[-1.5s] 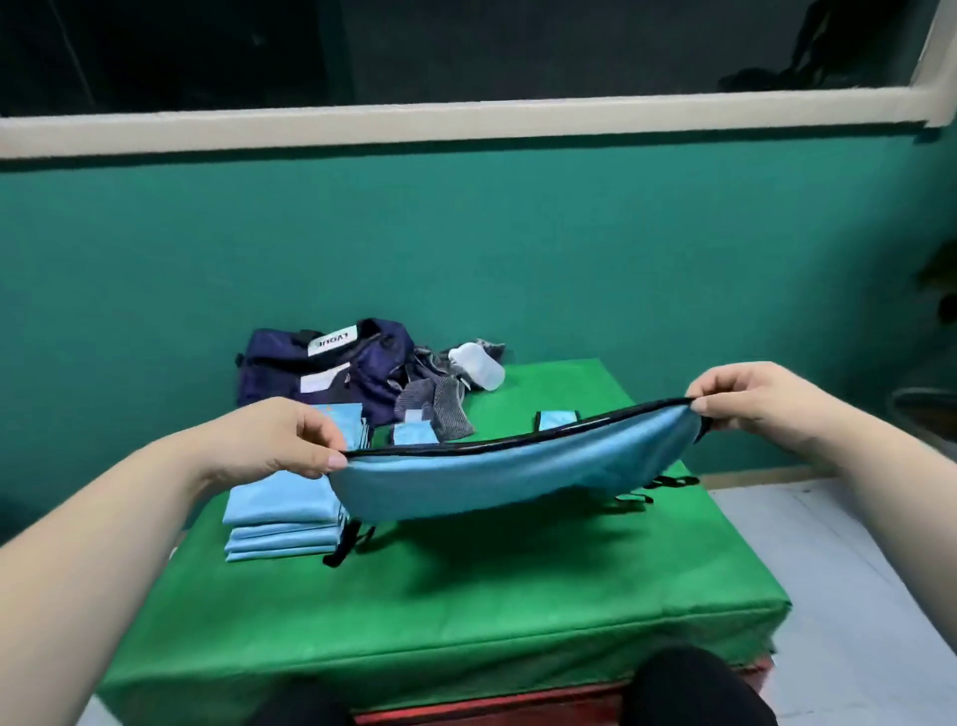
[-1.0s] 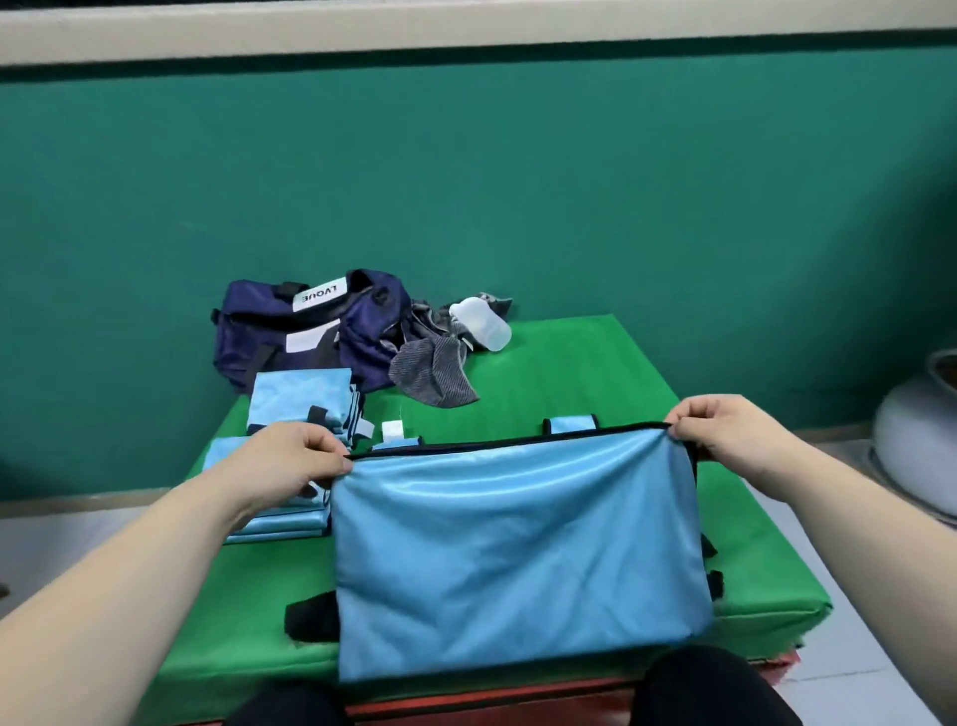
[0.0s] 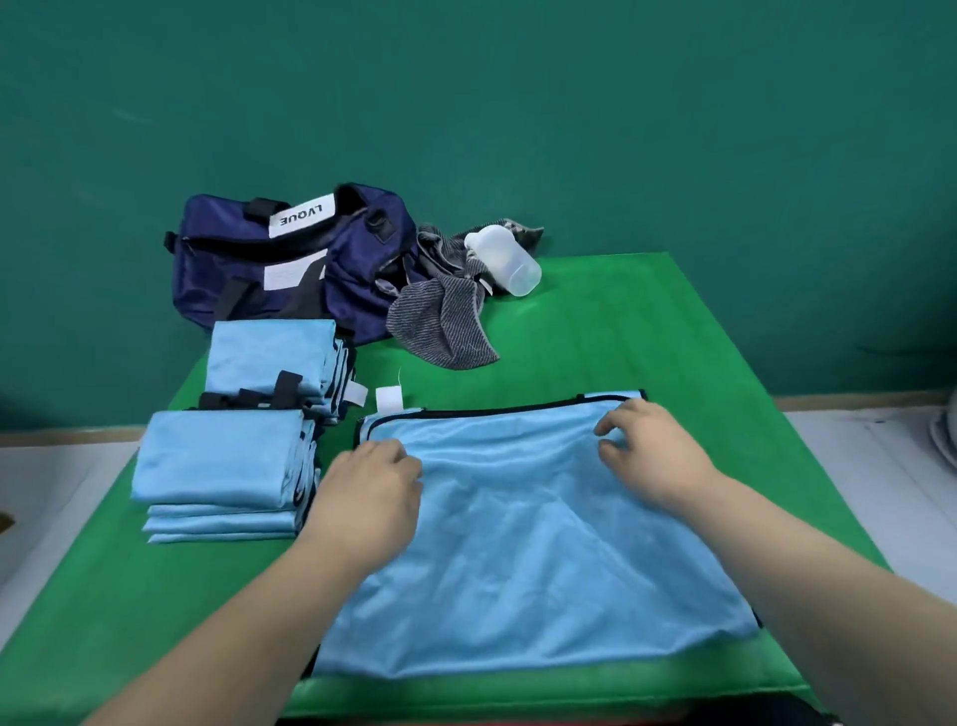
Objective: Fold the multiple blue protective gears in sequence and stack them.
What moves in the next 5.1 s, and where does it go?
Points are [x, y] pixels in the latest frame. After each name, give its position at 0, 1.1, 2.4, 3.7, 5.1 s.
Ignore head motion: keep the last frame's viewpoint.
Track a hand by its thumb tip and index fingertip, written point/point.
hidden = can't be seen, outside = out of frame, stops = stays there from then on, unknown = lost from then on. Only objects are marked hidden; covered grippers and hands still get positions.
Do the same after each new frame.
light blue vest with black straps: [523, 539] [539, 544] [543, 553] [556, 510] [458, 416]
left hand: [410, 488]/[404, 492] [357, 704]/[358, 657] [326, 687]/[321, 701] [392, 468]/[388, 453] [347, 334]/[326, 290]
right hand: [603, 443]/[596, 434] [734, 658]/[721, 609] [789, 652]/[787, 651] [684, 447]/[670, 421] [503, 258]/[482, 235]

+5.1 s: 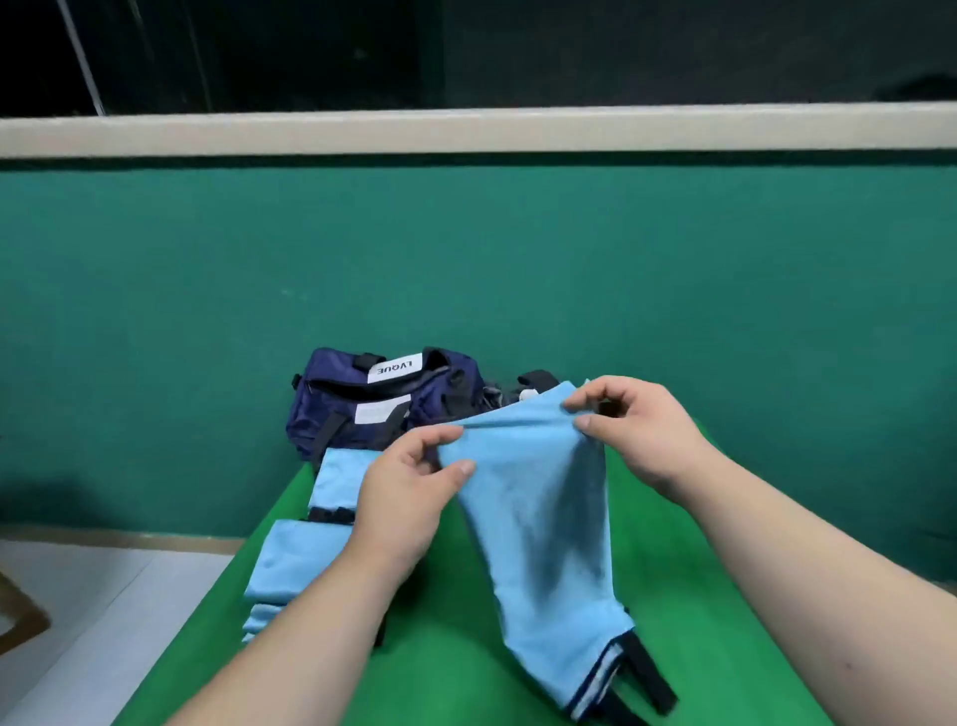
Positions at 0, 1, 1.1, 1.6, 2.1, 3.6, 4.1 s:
light blue vest with black straps: [546, 539] [614, 373] [623, 354] [567, 695] [563, 674] [578, 668] [571, 659]
left hand: [471, 471]/[465, 440] [538, 269]/[568, 218] [539, 301]/[571, 246] outside [524, 719]/[541, 713] [600, 613]/[614, 598] [551, 589]/[559, 551]
right hand: [578, 427]/[567, 414] [714, 273]/[699, 206] [728, 307]/[718, 243] outside outside [623, 580]/[619, 568] [604, 578]/[596, 569]

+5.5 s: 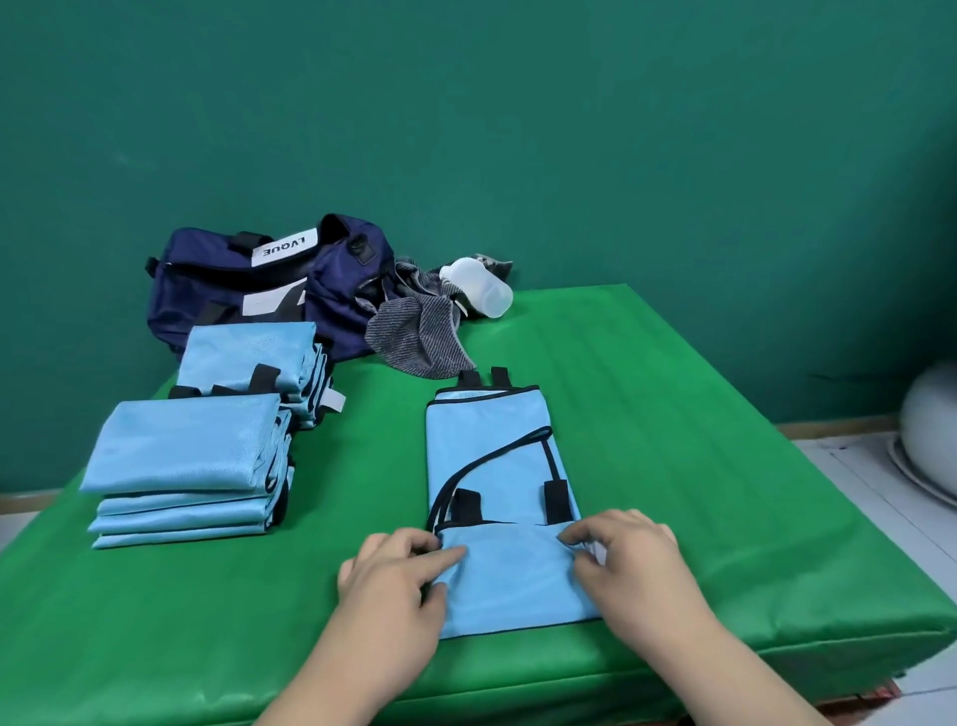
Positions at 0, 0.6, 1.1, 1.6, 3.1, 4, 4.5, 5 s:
light blue vest with black straps: [502, 512] [511, 489] [498, 465] [493, 539] [483, 547] [485, 545] [490, 557] [486, 520]
left hand: [443, 571]/[472, 538] [451, 494]/[457, 456] [447, 426]/[455, 395] [426, 494]/[438, 454] [409, 660]/[414, 592] [416, 652]/[420, 625] [418, 649]/[423, 632] [432, 509]/[415, 471]
right hand: [575, 553]/[554, 537] [582, 474]/[565, 461] [532, 408]/[524, 392] [537, 466]/[524, 440] [571, 606]/[550, 557] [574, 630]/[566, 608] [591, 602]/[583, 596] [549, 467]/[553, 445]

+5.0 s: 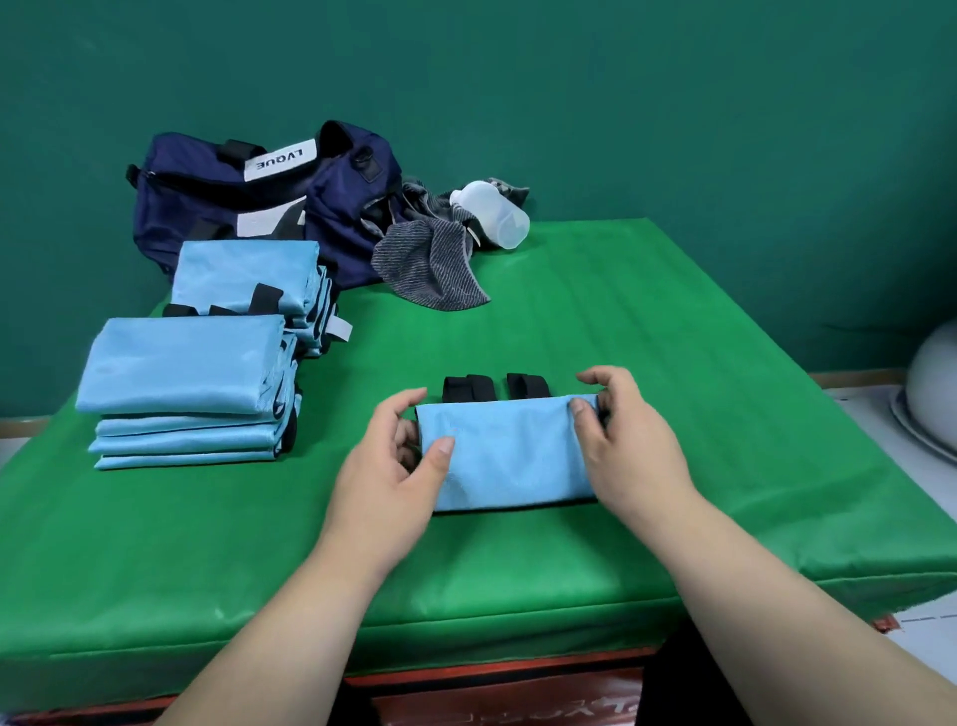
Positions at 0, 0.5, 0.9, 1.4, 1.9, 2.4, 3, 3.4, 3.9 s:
light blue vest with black straps: [508, 452] [518, 451] [512, 451] [502, 455] [502, 455] [370, 503] [179, 339] [175, 336] [203, 350]
left hand: [453, 439]/[435, 400] [495, 458]/[485, 414] [484, 468]/[476, 413] [447, 453]/[445, 414] [438, 474]/[442, 421] [278, 548]/[271, 472] [89, 357]/[111, 296] [89, 348]/[106, 288] [120, 365]/[150, 319]
right hand: [575, 401]/[579, 379] [553, 391]/[577, 362] [546, 445]/[546, 401] [552, 440]/[551, 401] [567, 457]/[556, 401] [456, 515]/[442, 449] [253, 342]/[249, 291] [261, 346]/[243, 293] [271, 359]/[269, 316]

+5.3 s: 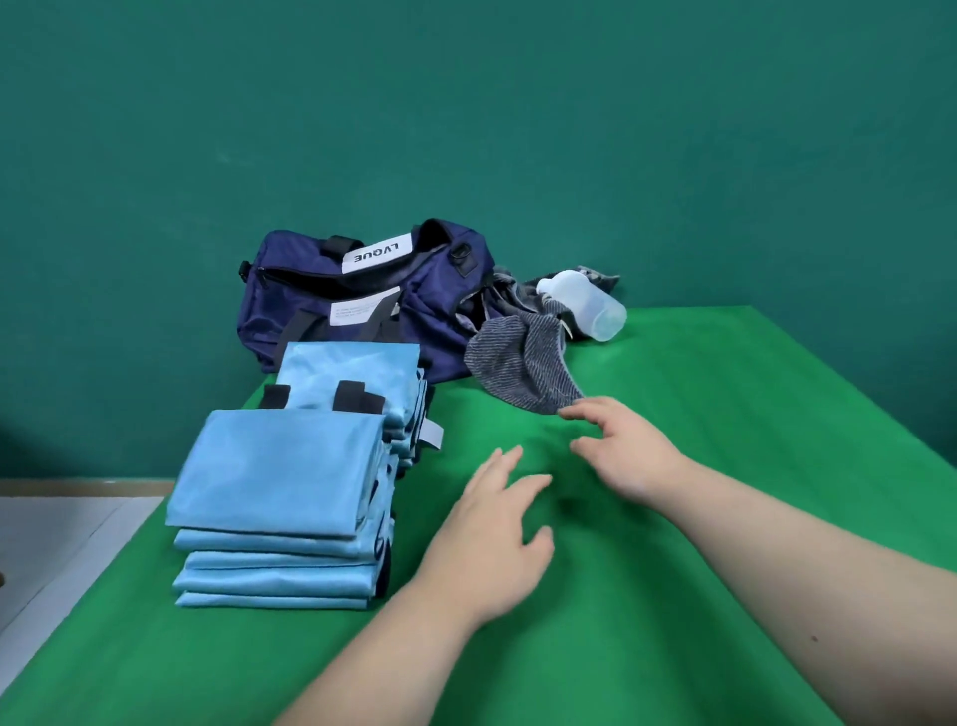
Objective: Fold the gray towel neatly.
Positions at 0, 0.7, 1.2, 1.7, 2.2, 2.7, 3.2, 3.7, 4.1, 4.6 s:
gray striped towel: [523, 352] [536, 364] [569, 404] [610, 519] [661, 611] [668, 609] [720, 625] [782, 630] [919, 611] outside
left hand: [552, 514]/[553, 456] [549, 495]/[538, 440] [572, 515]/[555, 451] [611, 697]/[590, 603] outside outside/[574, 705] outside outside [531, 651]/[557, 660] unknown
right hand: [575, 447]/[557, 418] [562, 475]/[551, 439] [619, 554]/[589, 507] outside/[686, 653] outside outside outside outside outside unknown

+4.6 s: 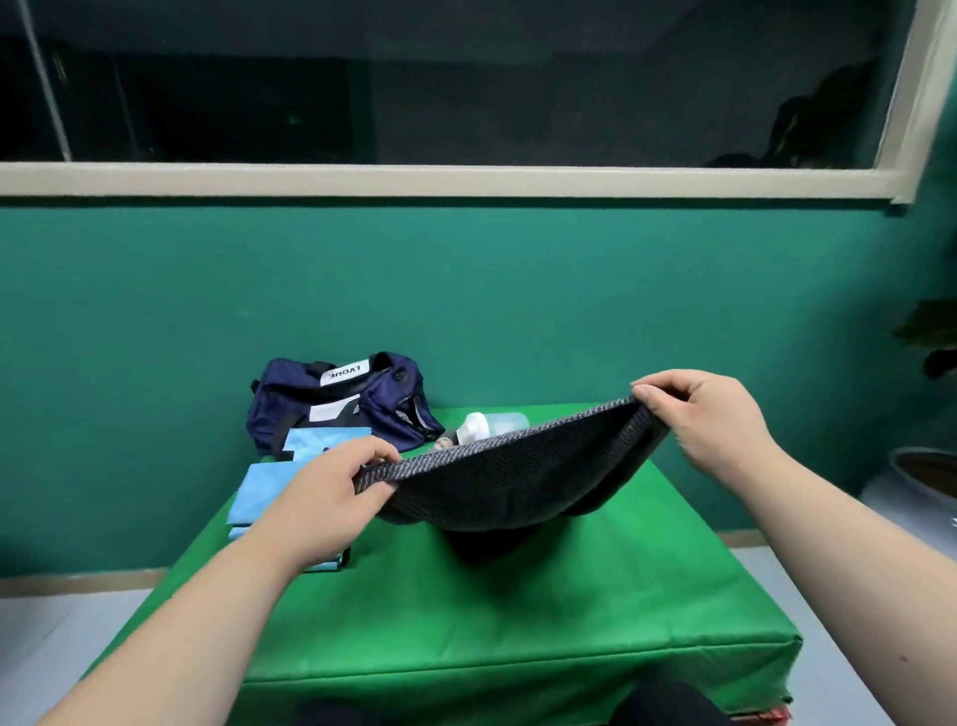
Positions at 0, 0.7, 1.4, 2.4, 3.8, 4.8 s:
gray striped towel: [511, 479] [519, 478] [505, 529] [493, 523] [500, 525] [509, 518]
translucent shaker bottle with white lid: [492, 428] [492, 428] [492, 428] [486, 442] [489, 407] [489, 407]
left hand: [390, 489]/[403, 471] [355, 444]/[355, 441] [413, 456]/[412, 464] [426, 471]/[425, 480] [422, 471]/[426, 477] [432, 473]/[429, 472]
right hand: [635, 391]/[633, 395] [695, 403]/[694, 410] [587, 437]/[587, 441] [504, 459]/[496, 420] [569, 476]/[573, 478] [562, 465]/[565, 467]

